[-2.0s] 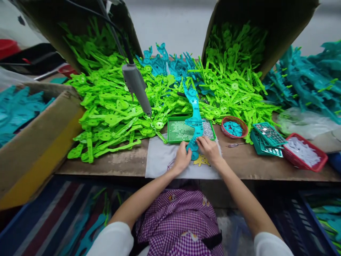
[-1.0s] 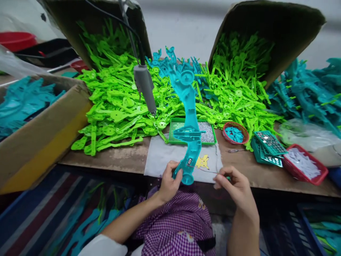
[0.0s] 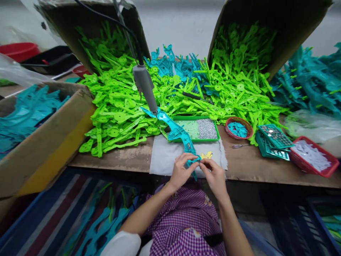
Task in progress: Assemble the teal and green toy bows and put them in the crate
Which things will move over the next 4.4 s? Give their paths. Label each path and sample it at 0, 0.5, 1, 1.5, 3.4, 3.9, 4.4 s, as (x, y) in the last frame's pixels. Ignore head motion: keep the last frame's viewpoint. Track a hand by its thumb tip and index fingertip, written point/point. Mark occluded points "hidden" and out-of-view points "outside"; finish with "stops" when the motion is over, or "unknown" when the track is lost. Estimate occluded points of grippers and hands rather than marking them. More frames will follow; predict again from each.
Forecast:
teal toy bow body: (177, 133) (177, 132) (177, 132) (195, 157) stops
thin red wire with LED: (199, 162) (198, 163) (196, 164) (204, 164) (241, 182) (216, 167) (181, 172)
left hand: (198, 163)/(199, 160) (196, 165)/(198, 162) (196, 165)/(196, 161) (182, 157)/(180, 149) (199, 205)/(203, 200) (201, 190)/(200, 164) (170, 169)/(177, 166)
right hand: (201, 164)/(200, 164) (199, 167)/(198, 167) (199, 166)/(197, 167) (204, 164)/(201, 162) (257, 189)/(254, 193) (210, 171)/(210, 173) (200, 183)/(199, 181)

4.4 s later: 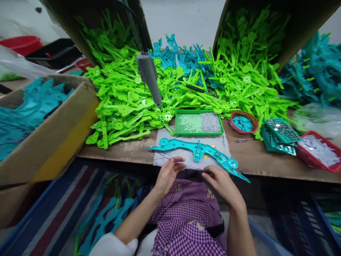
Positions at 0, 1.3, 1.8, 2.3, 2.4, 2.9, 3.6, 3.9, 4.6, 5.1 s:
thin red wire with LED: (184, 164) (186, 164) (183, 170) (188, 174) (189, 174) (206, 176) (219, 152) (211, 160) hidden hidden
left hand: (174, 161)/(181, 159) (152, 141)/(159, 137) (182, 168)/(184, 161) (184, 177)/(192, 172) (184, 176)/(191, 173) (191, 177)/(192, 163) (191, 151)/(194, 150) (192, 152)/(193, 146) (195, 155)/(195, 147) (194, 154)/(198, 155)
right hand: (203, 175)/(202, 173) (277, 190)/(277, 193) (183, 173)/(184, 171) (190, 176)/(189, 178) (190, 175)/(188, 178) (211, 176)/(210, 175) (221, 158)/(219, 157) (208, 161)/(209, 166) (208, 161)/(207, 167) (203, 159)/(204, 163)

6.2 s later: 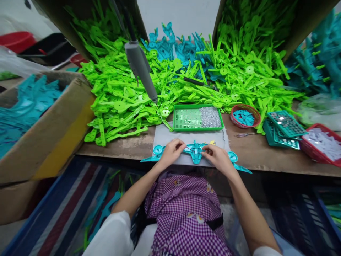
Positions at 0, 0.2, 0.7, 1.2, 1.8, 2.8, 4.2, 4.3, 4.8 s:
thin red wire with LED: (188, 147) (188, 148) (183, 147) (145, 149) (146, 146) (148, 142) (146, 145) (136, 141) (158, 142)
left hand: (185, 145)/(185, 147) (186, 146)/(185, 148) (177, 141)/(177, 143) (134, 144)/(134, 146) (133, 140)/(133, 138) (137, 136)/(139, 134) (136, 145)/(141, 141) (135, 146)/(139, 141) (149, 144)/(152, 143)
right hand: (202, 152)/(202, 150) (202, 154)/(198, 154) (202, 156)/(199, 153) (210, 156)/(210, 155) (206, 154)/(208, 149) (232, 137)/(237, 135) (151, 146)/(151, 139) (135, 145)/(136, 137) (165, 138)/(169, 142)

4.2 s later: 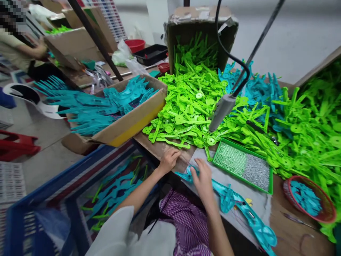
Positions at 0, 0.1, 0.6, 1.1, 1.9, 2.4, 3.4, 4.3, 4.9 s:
teal toy bow body: (228, 197) (228, 197) (228, 197) (229, 194) (227, 195) (232, 197) (234, 201) (236, 202) (240, 208)
thin red wire with LED: (184, 159) (180, 154) (197, 166) (194, 167) hidden hidden hidden hidden hidden
green toy bow limb: hidden hidden hidden hidden (150, 132) (202, 182) (192, 166) (193, 167) (196, 169)
left hand: (177, 155)/(181, 154) (176, 156)/(180, 153) (191, 166)/(193, 165) (185, 157)/(187, 150) (151, 130)/(151, 129) (195, 199)/(193, 180) (191, 189)/(190, 183) (192, 190)/(188, 182) (196, 196)/(193, 186)
right hand: (192, 169)/(193, 160) (179, 159)/(181, 150) (206, 167)/(206, 170) (202, 170)/(200, 172) (194, 177)/(191, 179) (208, 188)/(203, 186) (195, 167)/(195, 170) (200, 177)/(200, 177) (204, 179)/(204, 181)

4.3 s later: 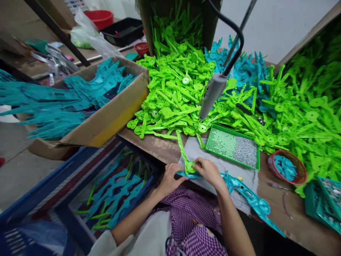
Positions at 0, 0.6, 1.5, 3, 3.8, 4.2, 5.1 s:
teal toy bow body: (229, 183) (234, 188) (232, 183) (230, 182) (230, 182) (238, 186) (225, 182)
left hand: (188, 179)/(183, 172) (192, 184)/(188, 175) (179, 130)/(181, 125) (186, 72)/(184, 62) (218, 170)/(224, 170) (220, 171)/(228, 158) (178, 151)/(179, 143)
right hand: (195, 165)/(194, 165) (198, 167)/(199, 169) (206, 170)/(205, 169) (200, 170)/(199, 171) (218, 183)/(216, 182) (225, 171)/(218, 162) (186, 151)/(186, 154)

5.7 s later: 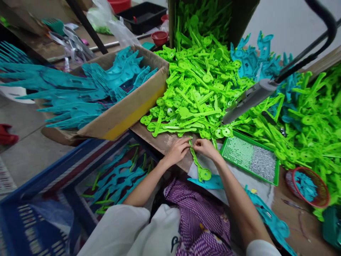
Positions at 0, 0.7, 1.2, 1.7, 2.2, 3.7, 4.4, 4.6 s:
right hand: (194, 147)/(194, 149) (193, 148)/(195, 149) (192, 150)/(194, 151) (192, 150)/(195, 151) (192, 149)/(194, 151) (198, 166)/(193, 164) (199, 165)/(201, 167) (199, 165)/(201, 167)

